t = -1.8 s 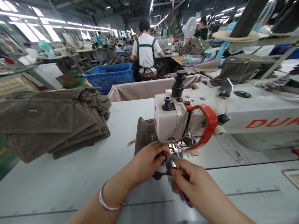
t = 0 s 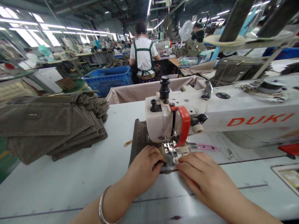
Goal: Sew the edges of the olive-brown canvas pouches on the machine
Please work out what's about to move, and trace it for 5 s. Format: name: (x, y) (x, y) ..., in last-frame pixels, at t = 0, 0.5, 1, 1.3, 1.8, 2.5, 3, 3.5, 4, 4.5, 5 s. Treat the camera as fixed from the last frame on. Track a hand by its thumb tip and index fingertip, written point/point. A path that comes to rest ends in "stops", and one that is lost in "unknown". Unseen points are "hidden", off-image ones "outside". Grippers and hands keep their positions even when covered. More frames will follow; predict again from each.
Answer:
olive-brown canvas pouch: (144, 140) (145, 148) (145, 149) (145, 149) (143, 144) (138, 133) (132, 140) (137, 169) (138, 172) (136, 162) (135, 149)
left hand: (162, 163)/(165, 163) (159, 159)/(164, 159) (162, 164)/(168, 165) (162, 166)/(168, 165) (160, 163)/(168, 163) (156, 148)/(161, 148) (161, 153)/(165, 151) (167, 200)/(166, 170) (167, 193)/(174, 178) (164, 180)/(171, 170) (162, 161)/(166, 153)
right hand: (185, 170)/(179, 165) (176, 174)/(169, 171) (176, 175)/(170, 173) (179, 174)/(171, 174) (178, 173)/(166, 168) (173, 159)/(165, 154) (173, 158)/(168, 157) (175, 162)/(169, 162) (179, 170)/(173, 173) (178, 164)/(164, 162) (177, 161)/(166, 156)

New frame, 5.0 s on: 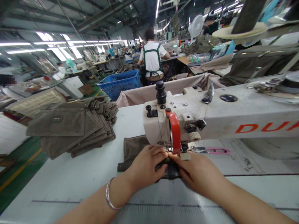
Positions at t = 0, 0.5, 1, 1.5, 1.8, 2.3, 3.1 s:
olive-brown canvas pouch: (139, 151) (138, 136) (138, 146) (139, 148) (138, 148) (137, 145) (138, 144)
left hand: (166, 166)/(170, 158) (157, 155)/(162, 151) (163, 160)/(167, 155) (167, 161)/(170, 161) (168, 158)/(170, 160) (164, 155)/(168, 155) (164, 153)/(169, 153)
right hand: (182, 167)/(171, 160) (184, 155)/(184, 156) (177, 160)/(178, 164) (178, 161)/(174, 161) (177, 160)/(171, 159) (176, 155)/(173, 156) (176, 155)/(172, 155)

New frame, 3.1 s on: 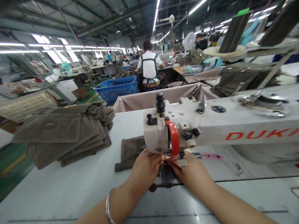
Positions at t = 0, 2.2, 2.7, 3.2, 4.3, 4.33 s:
olive-brown canvas pouch: (50, 126) (50, 126) (56, 125) (76, 178) outside hidden

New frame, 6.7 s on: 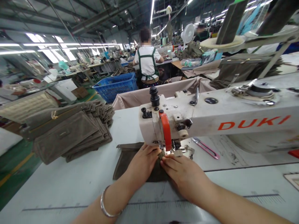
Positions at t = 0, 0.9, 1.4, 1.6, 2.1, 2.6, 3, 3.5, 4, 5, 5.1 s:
olive-brown canvas pouch: (140, 163) (141, 162) (141, 162) (140, 161) (140, 154) (141, 155) (141, 155) (141, 155) (139, 150) (134, 140) (134, 142)
left hand: (158, 156)/(163, 153) (160, 183)/(166, 168) (155, 170)/(166, 162) (158, 173)/(168, 167) (162, 167)/(168, 162) (162, 170)/(169, 167) (163, 172)/(169, 171) (164, 172)/(170, 171) (163, 167)/(167, 167) (158, 150)/(161, 151) (158, 151)/(162, 151)
right hand: (168, 172)/(160, 163) (188, 159)/(179, 156) (173, 185)/(170, 188) (172, 185)/(167, 184) (174, 180)/(169, 181) (176, 181)/(172, 184) (180, 173)/(172, 177) (179, 175)/(171, 177) (177, 172)/(165, 168) (173, 165)/(165, 157) (173, 165)/(165, 157)

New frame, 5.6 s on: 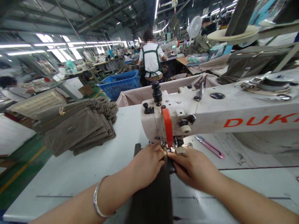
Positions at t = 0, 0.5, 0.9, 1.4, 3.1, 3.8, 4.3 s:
olive-brown canvas pouch: (152, 190) (153, 182) (151, 182) (155, 181) (153, 163) (149, 148) (144, 140)
left hand: (164, 159)/(167, 157) (146, 164)/(141, 150) (141, 162)/(140, 153) outside/(179, 221) (170, 200)/(177, 203) (166, 169)/(170, 171) (164, 156)/(167, 157)
right hand: (177, 163)/(171, 161) (179, 166)/(170, 162) (168, 179)/(168, 173) outside unknown

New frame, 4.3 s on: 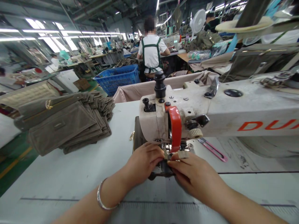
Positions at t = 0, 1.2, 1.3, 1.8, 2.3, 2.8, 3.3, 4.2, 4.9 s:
olive-brown canvas pouch: (143, 139) (142, 138) (142, 138) (141, 140) (141, 135) (139, 133) (138, 170) (140, 170) (136, 150)
left hand: (163, 158)/(166, 159) (161, 155)/(165, 155) (162, 156)/(166, 155) (164, 160)/(169, 162) (160, 153)/(166, 154) (158, 148)/(163, 148) (174, 205)/(168, 173) (167, 193)/(172, 179) (163, 168)/(168, 156)
right hand: (178, 169)/(167, 165) (177, 169)/(168, 163) (176, 169)/(167, 163) (177, 168)/(167, 162) (175, 165)/(166, 157) (175, 164)/(166, 157) (178, 168)/(165, 161) (180, 173)/(172, 175) (180, 167)/(168, 160)

